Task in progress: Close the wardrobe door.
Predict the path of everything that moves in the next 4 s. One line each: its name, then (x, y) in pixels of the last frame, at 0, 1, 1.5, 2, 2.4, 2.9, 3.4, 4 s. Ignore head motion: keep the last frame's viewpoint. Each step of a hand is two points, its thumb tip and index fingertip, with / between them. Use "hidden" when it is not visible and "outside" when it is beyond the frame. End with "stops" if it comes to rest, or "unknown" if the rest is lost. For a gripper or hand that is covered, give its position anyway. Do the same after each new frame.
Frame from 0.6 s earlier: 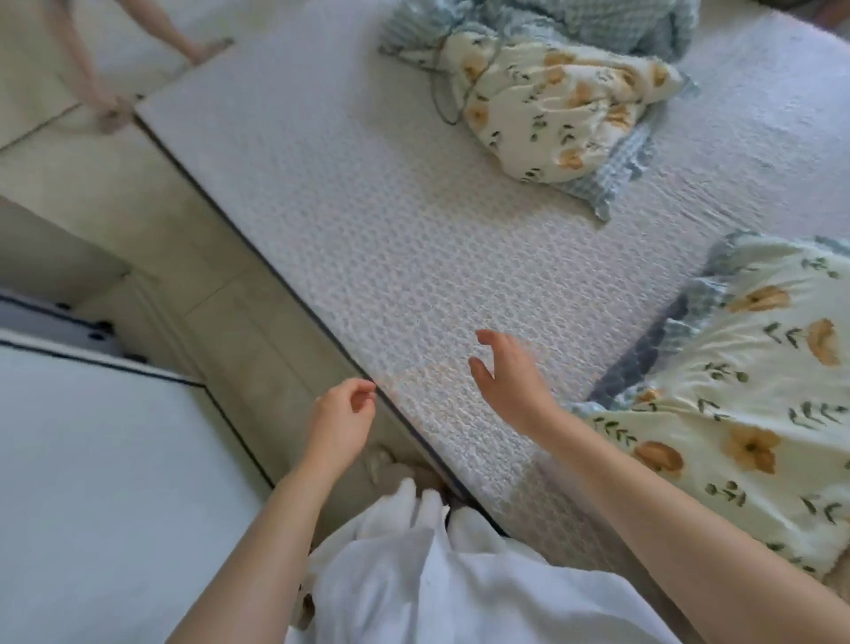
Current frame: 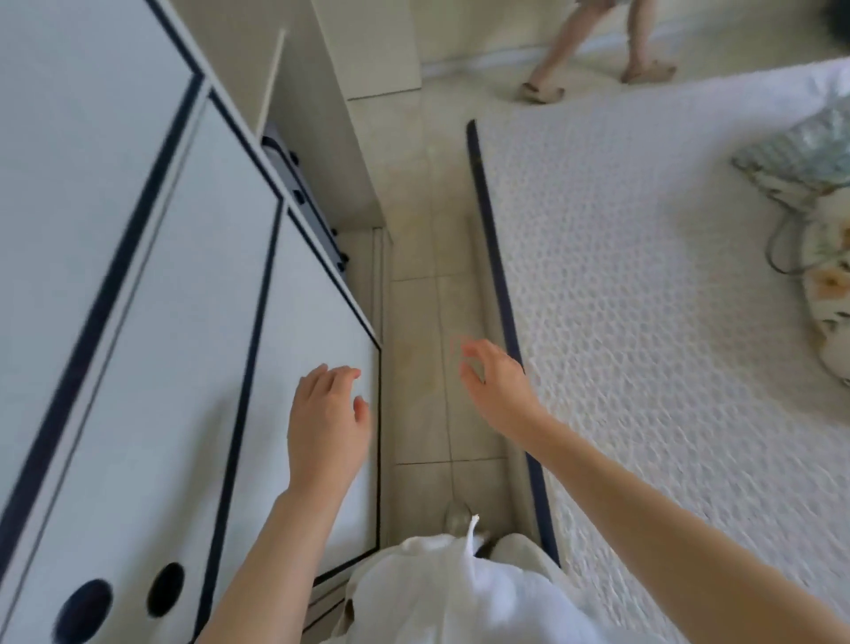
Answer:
white sliding wardrobe door with black trim: (153, 325) outside (46, 175) (88, 83) (109, 32) outside outside outside
left hand: (352, 403)/(351, 378) (170, 284)/(124, 211) (183, 227)/(159, 162) (222, 152)/(188, 69) (238, 107)/(198, 27) (235, 38)/outside (248, 6)/outside outside
right hand: (462, 360)/(463, 343) (142, 152)/(175, 114) (174, 105)/(193, 73) (200, 36)/(217, 17) outside outside outside outside

